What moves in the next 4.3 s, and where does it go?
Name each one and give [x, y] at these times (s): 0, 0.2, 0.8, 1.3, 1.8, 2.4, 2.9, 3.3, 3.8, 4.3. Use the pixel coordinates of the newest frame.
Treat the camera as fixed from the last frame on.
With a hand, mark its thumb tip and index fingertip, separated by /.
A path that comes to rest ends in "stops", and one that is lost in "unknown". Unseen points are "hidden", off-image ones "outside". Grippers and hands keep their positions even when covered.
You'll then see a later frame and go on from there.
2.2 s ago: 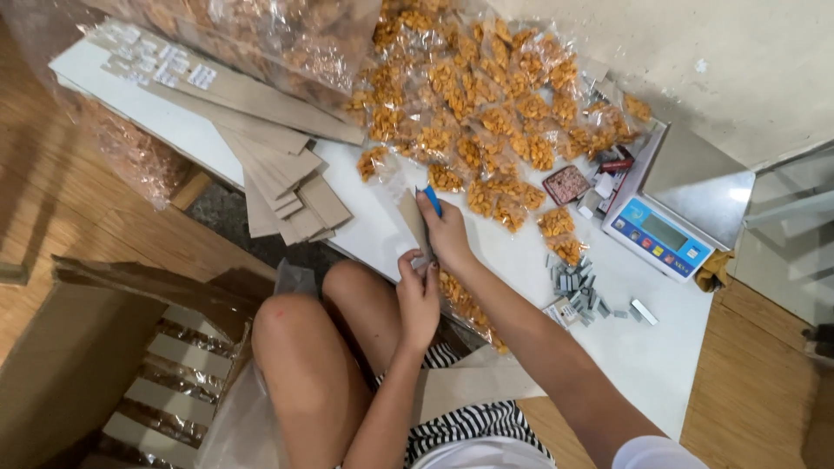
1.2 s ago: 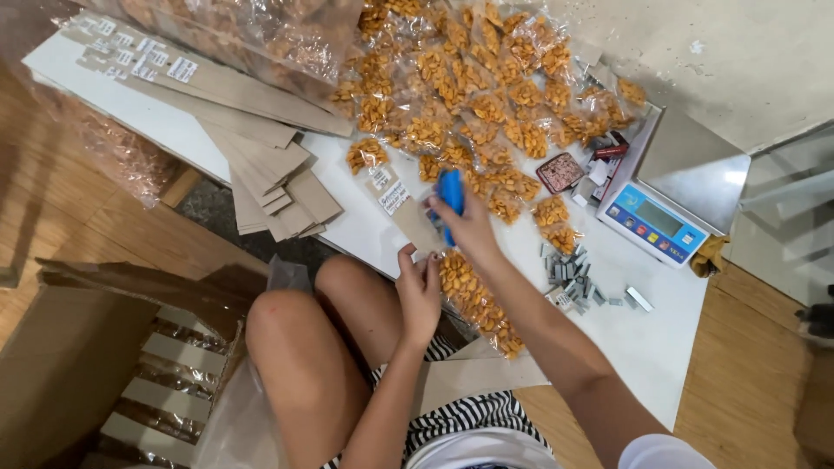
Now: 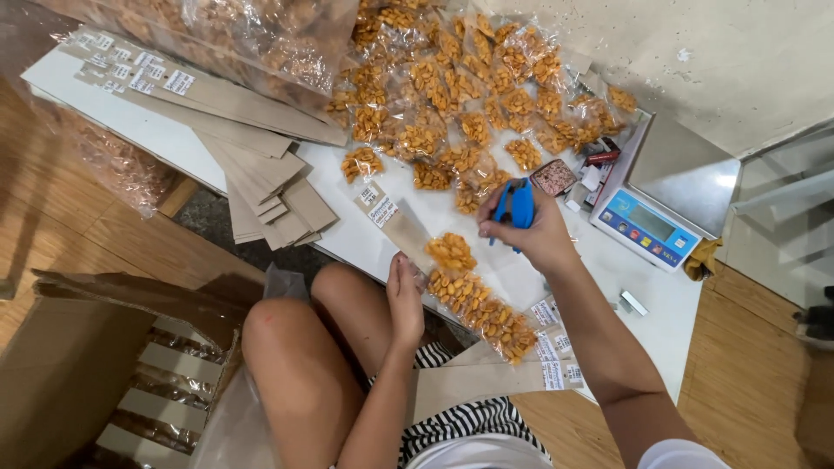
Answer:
blue stapler: [519, 206] [486, 237] [433, 201] [416, 202] [500, 201] [421, 203] [452, 141] [450, 205] [401, 189] [470, 248]
labelled cardboard strip for snack packets: [435, 264] [436, 267] [439, 271] [436, 277] [448, 277] [442, 277] [450, 278] [452, 279] [432, 277] [325, 383]
small clear packet of orange snacks: [451, 251] [452, 277] [443, 273] hidden hidden hidden hidden hidden hidden hidden
small clear packet of orange snacks: hidden hidden hidden [468, 198] [467, 199] [437, 268] hidden hidden hidden hidden
small clear packet of orange snacks: hidden hidden hidden hidden hidden hidden [467, 121] [434, 258] [426, 271] [349, 399]
left hand: [400, 264]/[409, 254] [391, 262]/[410, 249] [415, 268]/[411, 260] [424, 268]/[409, 259] [410, 254]/[407, 248] [412, 261]/[403, 253] [411, 260]/[409, 250] [385, 254]/[394, 241] [407, 256]/[398, 250] [302, 407]/[305, 373]
right hand: [471, 234]/[487, 208] [460, 265]/[461, 236] [412, 218]/[423, 193] [400, 197]/[404, 220] [487, 211]/[487, 186] [406, 187]/[401, 201] [455, 153]/[462, 131] [429, 229]/[433, 197] [386, 176]/[384, 204] [483, 205]/[469, 215]

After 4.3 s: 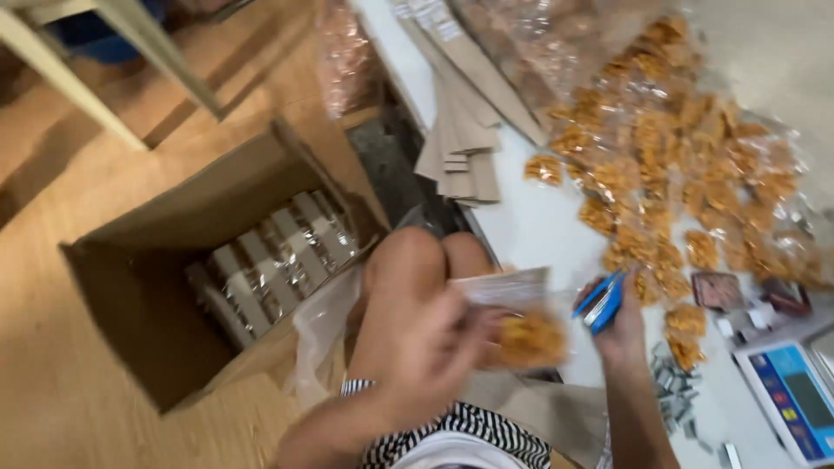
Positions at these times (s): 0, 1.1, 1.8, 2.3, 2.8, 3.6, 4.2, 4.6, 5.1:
blue stapler: [601, 301] [673, 273] [689, 200] [615, 284] [598, 295] [596, 259] [668, 301] [588, 272] [596, 251]
labelled cardboard strip for snack packets: hidden [535, 423] [521, 424] [443, 155] [565, 184] [598, 198] [561, 203] [575, 186] [607, 216]
small clear packet of orange snacks: hidden hidden [581, 284] [579, 283] [539, 322] [538, 324] [535, 317] [536, 321] [537, 326]
small clear packet of orange snacks: hidden hidden hidden hidden [621, 281] [621, 281] [616, 283] [565, 307] [558, 320]
left hand: [484, 319]/[496, 295] [459, 363]/[466, 364] [449, 382]/[460, 367] [461, 283]/[454, 264] [549, 264]/[545, 246] [560, 297]/[558, 267] [551, 277]/[545, 257] [547, 277]/[543, 259] [552, 287]/[553, 277]
right hand: [642, 272]/[620, 273] [664, 282]/[666, 280] [661, 210]/[692, 180] [609, 282]/[615, 266] [574, 301]/[597, 281] [590, 245]/[571, 265] [625, 291]/[648, 287] [564, 274]/[584, 265] [592, 239]/[574, 251]

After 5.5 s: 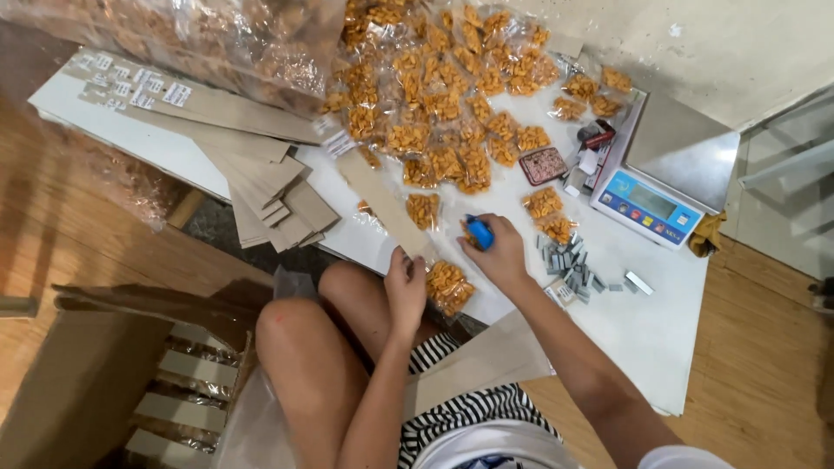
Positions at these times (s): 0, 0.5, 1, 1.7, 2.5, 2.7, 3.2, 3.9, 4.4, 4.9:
blue stapler: [480, 233] [459, 226] [420, 210] [459, 227] [463, 239] [467, 231] [414, 243] [409, 203] [436, 185] [421, 214]
labelled cardboard strip for snack packets: [380, 201] [374, 202] [385, 191] [394, 224] [389, 221] [389, 218] [398, 210] [399, 226] [388, 241] [392, 239]
small clear packet of orange snacks: [453, 294] [453, 303] [451, 306] [462, 312] [456, 314] [456, 311] [456, 316] hidden hidden hidden
small clear packet of orange snacks: [470, 234] [438, 273] [436, 276] hidden hidden hidden hidden hidden hidden hidden
small clear packet of orange snacks: [422, 210] [422, 210] [432, 215] [445, 221] [422, 260] [421, 256] [434, 271] hidden hidden hidden
small clear packet of orange snacks: hidden hidden hidden hidden hidden hidden hidden hidden [417, 180] [433, 271]
left hand: [421, 261]/[410, 248] [409, 263]/[406, 253] [406, 269]/[397, 249] [404, 267]/[399, 248] [400, 258]/[398, 250] [397, 256]/[397, 249] [411, 258]/[406, 246] [411, 266]/[400, 256] [397, 262]/[389, 249] [404, 262]/[390, 247]
right hand: [462, 246]/[477, 225] [435, 241]/[449, 215] [410, 197]/[410, 199] [457, 236]/[455, 214] [441, 264]/[448, 240] [442, 255]/[447, 236] [425, 249]/[403, 231] [398, 195]/[398, 211] [417, 216]/[425, 185] [417, 233]/[416, 206]

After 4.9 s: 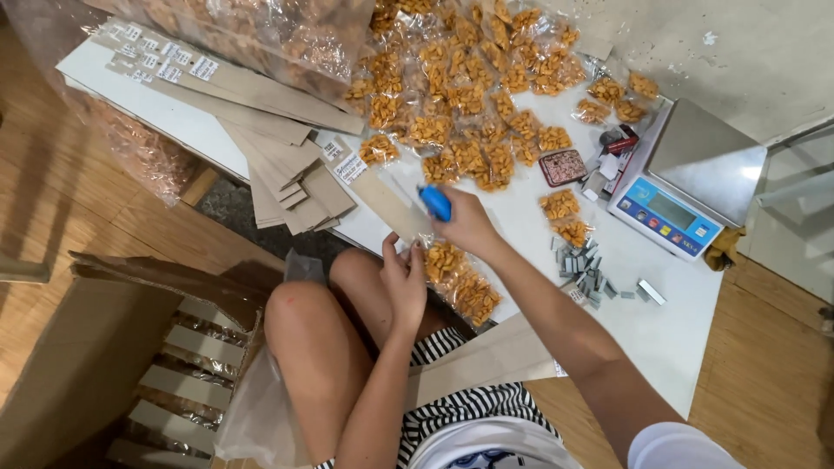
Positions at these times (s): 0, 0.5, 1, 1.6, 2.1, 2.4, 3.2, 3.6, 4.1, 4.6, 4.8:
blue stapler: [435, 203] [435, 192] [536, 172] [477, 182] [436, 191] [511, 168] [459, 188] [433, 191] [518, 159] [492, 186] [453, 195]
labelled cardboard strip for snack packets: [404, 225] [426, 236] [431, 240] [427, 239] [433, 240] [440, 248] [435, 249] [437, 249] [448, 254] stops
small clear packet of orange snacks: [443, 261] [449, 272] [459, 265] hidden hidden hidden hidden hidden hidden hidden hidden
small clear packet of orange snacks: hidden [495, 174] [491, 176] [452, 259] [455, 272] [456, 266] hidden hidden hidden hidden hidden
small clear packet of orange snacks: hidden hidden hidden hidden [492, 184] [490, 186] [447, 261] [450, 262] [454, 264] hidden hidden
small clear packet of orange snacks: hidden hidden hidden hidden hidden hidden [484, 176] [484, 176] [484, 176] [463, 207] [443, 248]
left hand: [415, 249]/[402, 234] [431, 251]/[421, 244] [436, 250]/[432, 250] [426, 248]/[418, 240] [436, 254]/[428, 245] [432, 253]/[426, 250] [423, 248]/[416, 240] [438, 255]/[423, 245] [430, 252]/[418, 237] [397, 242]/[407, 234] [403, 243]/[411, 232]
right hand: [430, 221]/[431, 194] [420, 183]/[420, 206] [499, 181]/[522, 169] [448, 199]/[458, 175] [423, 183]/[423, 204] [503, 181]/[515, 168] [439, 209]/[449, 192] [419, 184]/[419, 205] [499, 177]/[518, 156] [468, 218]/[474, 189] [446, 220]/[439, 194]

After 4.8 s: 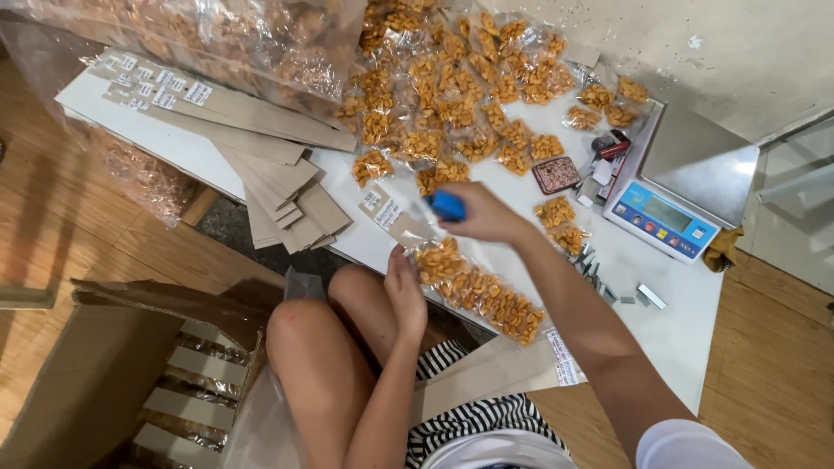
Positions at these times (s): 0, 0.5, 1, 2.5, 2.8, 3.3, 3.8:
blue stapler: [447, 206] [406, 196] [464, 140] [405, 129] [440, 195] [399, 194] [492, 212]
labelled cardboard strip for snack packets: [443, 266] [435, 271] [452, 267] [458, 276] [455, 278] [438, 273] [346, 333]
small clear packet of orange snacks: hidden hidden hidden hidden [434, 248] [429, 266] [371, 353]
left hand: [400, 255]/[407, 244] [417, 263]/[404, 255] [426, 255]/[416, 244] [414, 256]/[408, 248] [379, 256]/[397, 246] [409, 251]/[398, 246] [316, 335]/[330, 318]
right hand: [441, 231]/[433, 206] [392, 192]/[395, 210] [471, 156]/[469, 130] [399, 146]/[410, 124] [423, 221]/[424, 191] [377, 190]/[381, 206] [504, 175]/[473, 196]

